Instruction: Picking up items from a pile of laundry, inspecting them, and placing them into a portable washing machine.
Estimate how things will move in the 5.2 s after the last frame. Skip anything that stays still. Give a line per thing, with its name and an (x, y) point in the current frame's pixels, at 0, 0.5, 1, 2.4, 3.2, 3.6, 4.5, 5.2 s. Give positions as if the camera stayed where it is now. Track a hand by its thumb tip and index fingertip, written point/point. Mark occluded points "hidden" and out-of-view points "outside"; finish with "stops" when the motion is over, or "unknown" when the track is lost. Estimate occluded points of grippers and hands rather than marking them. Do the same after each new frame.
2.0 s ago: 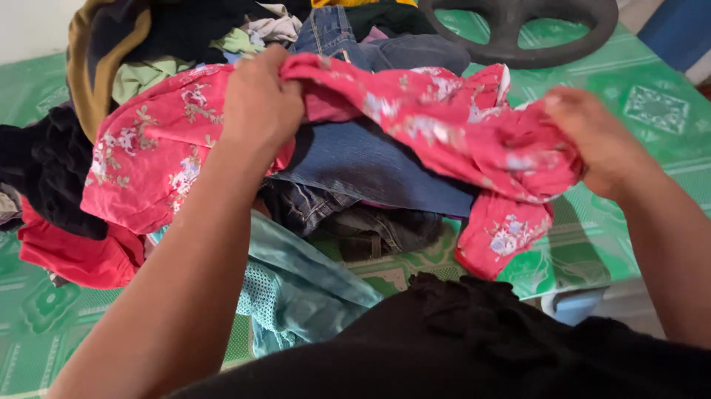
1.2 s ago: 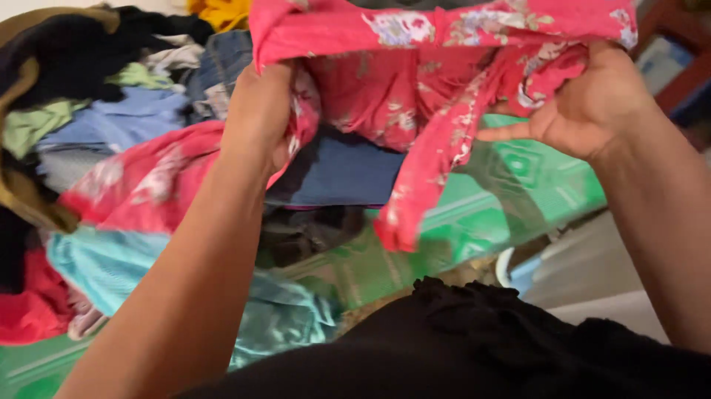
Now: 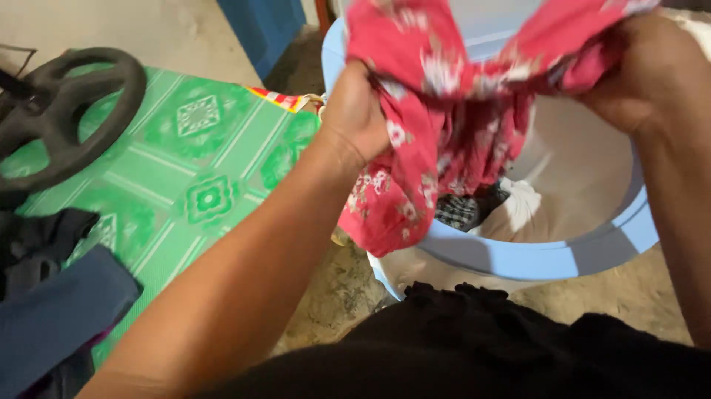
pink floral garment: (450, 116) (452, 157) (501, 121) (497, 145) (504, 179) (522, 145) (499, 203) (493, 201)
left hand: (379, 45)/(416, 33) (455, 104)/(468, 99) (439, 71)/(432, 57) (466, 97)/(493, 109) (463, 131)/(474, 144) (455, 186)/(446, 180) (451, 191)/(449, 187) (462, 200)/(451, 185)
right hand: outside (488, 165)/(484, 116) (551, 98)/(535, 117) (525, 159)/(508, 134) (517, 167)/(496, 162) (578, 103)/(547, 88) (564, 132)/(565, 131) (535, 154)/(535, 128)

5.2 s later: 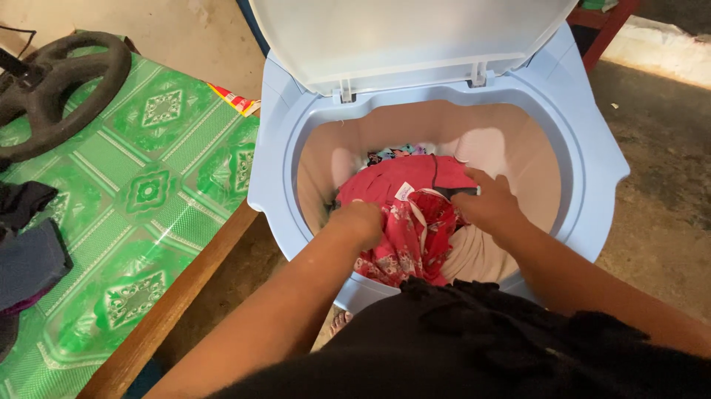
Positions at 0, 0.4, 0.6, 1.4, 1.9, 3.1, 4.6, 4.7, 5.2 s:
left hand: (372, 237)/(370, 220) (367, 232)/(363, 216) (360, 235)/(360, 225) (364, 249)/(366, 247) (368, 251)/(370, 248) (64, 297)/(63, 269) outside outside outside
right hand: (455, 201)/(467, 172) (436, 219)/(445, 182) (432, 225)/(439, 188) (435, 223)/(439, 195) (436, 222)/(441, 193) (124, 246)/(92, 213) outside outside outside

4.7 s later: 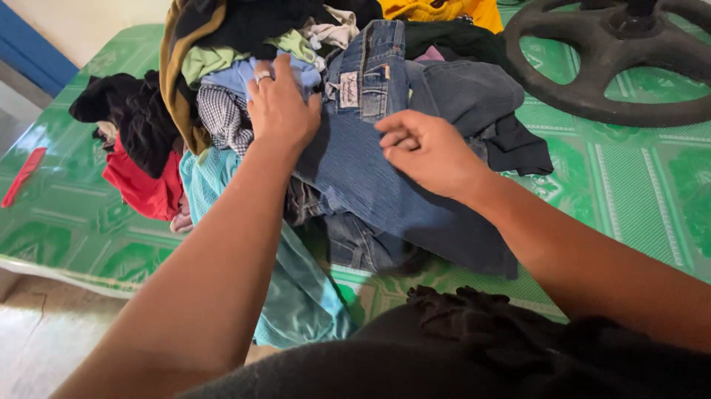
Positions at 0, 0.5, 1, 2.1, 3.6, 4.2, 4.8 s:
light blue garment with white blotches: (242, 78) (272, 89) (292, 111) (372, 158) (349, 149) (302, 124) (413, 137)
left hand: (308, 99)/(286, 61) (307, 112)/(302, 82) (304, 97)/(312, 92) (308, 92)/(274, 82) (277, 105)/(268, 95) (377, 126)/(366, 112) (371, 152)/(347, 152)
right hand: (390, 154)/(382, 131) (382, 83)/(361, 120) (355, 125)/(348, 117) (487, 161)/(468, 152) (387, 132)/(363, 121) (375, 76)/(365, 87) (520, 65)/(508, 52)

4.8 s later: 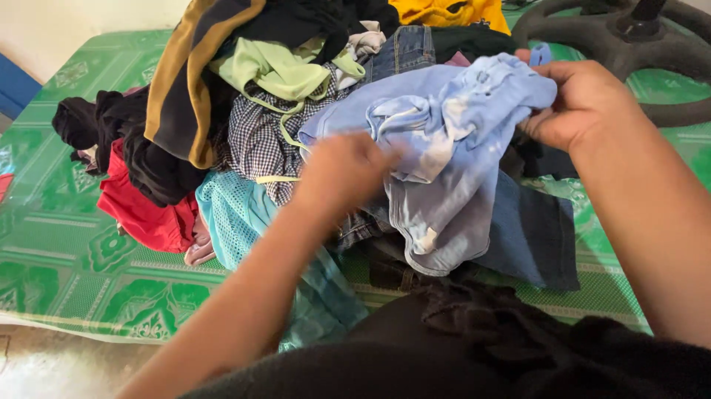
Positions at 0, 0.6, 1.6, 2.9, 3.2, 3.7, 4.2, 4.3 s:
light blue garment with white blotches: (439, 139) (435, 63) (423, 86) (472, 113) (491, 111) (449, 129) (506, 127) (503, 136)
left hand: (395, 155)/(367, 156) outside (337, 19)/(358, 17) (340, 50)/(335, 32) (435, 124)/(429, 98) (379, 0)/outside (476, 86)/(481, 131) (506, 147)/(482, 171)
right hand: (535, 66)/(522, 53) (592, 46)/(578, 40) (517, 98)/(547, 49) (571, 13)/(522, 17) (588, 7)/(526, 21) (511, 165)/(483, 138) (605, 45)/outside (533, 92)/(503, 48)

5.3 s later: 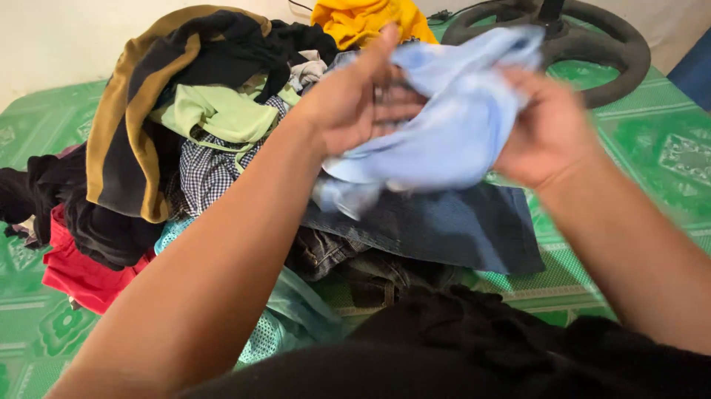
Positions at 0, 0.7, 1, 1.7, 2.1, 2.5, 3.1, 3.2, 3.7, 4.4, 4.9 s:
light blue garment with white blotches: (444, 122) (449, 109) (463, 93) (473, 126) (434, 111) (481, 97) (606, 83) (621, 74) (603, 80) (566, 152) (635, 66)
left hand: (383, 28)/(420, 64) (431, 14)/outside (402, 22)/(424, 18) (450, 143)/(471, 136) (302, 30)/(314, 39) outside (552, 200)/(558, 131) (552, 190)/(541, 111) (528, 74)/outside (437, 74)/(457, 39) (451, 25)/outside
right hand: (497, 73)/(460, 68) (480, 74)/(461, 67) (527, 50)/(485, 39) (512, 86)/(489, 52) (533, 115)/(497, 74) (555, 84)/(502, 69) outside outside outside outside outside

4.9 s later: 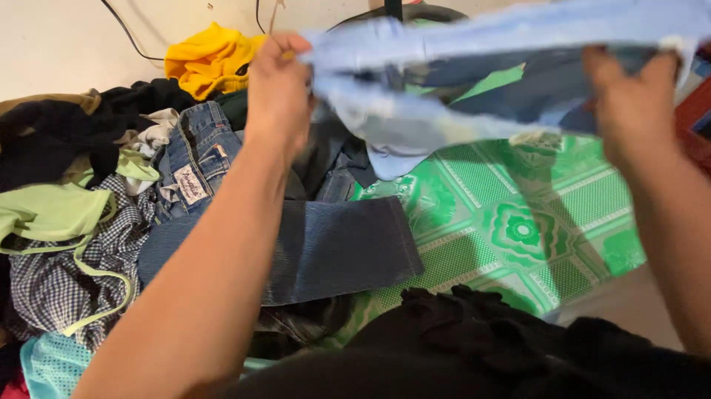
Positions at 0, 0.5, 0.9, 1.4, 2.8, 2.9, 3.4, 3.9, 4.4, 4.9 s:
light blue garment with white blotches: (467, 83) (453, 169) (469, 178) (485, 157) (466, 191) (455, 187) (419, 203) (451, 214) (444, 220) (423, 226)
left hand: (310, 71)/(306, 44) (371, 230)/(363, 213) (375, 206)/(372, 197) (382, 210)/(373, 187) (365, 188)/(372, 184) (331, 164)/(339, 155) (303, 153)/(324, 152) (381, 235)/(374, 242) (385, 195)/(380, 208) (379, 170)/(363, 120)
right hand: (594, 51)/(621, 36) (563, 185)/(508, 172) (556, 172)/(536, 163) (586, 124)/(553, 111) (474, 196)/(454, 174) (468, 219)/(451, 194) (475, 197)/(468, 188) (434, 191)/(456, 159) (427, 193)/(428, 189) (419, 201)/(412, 172)

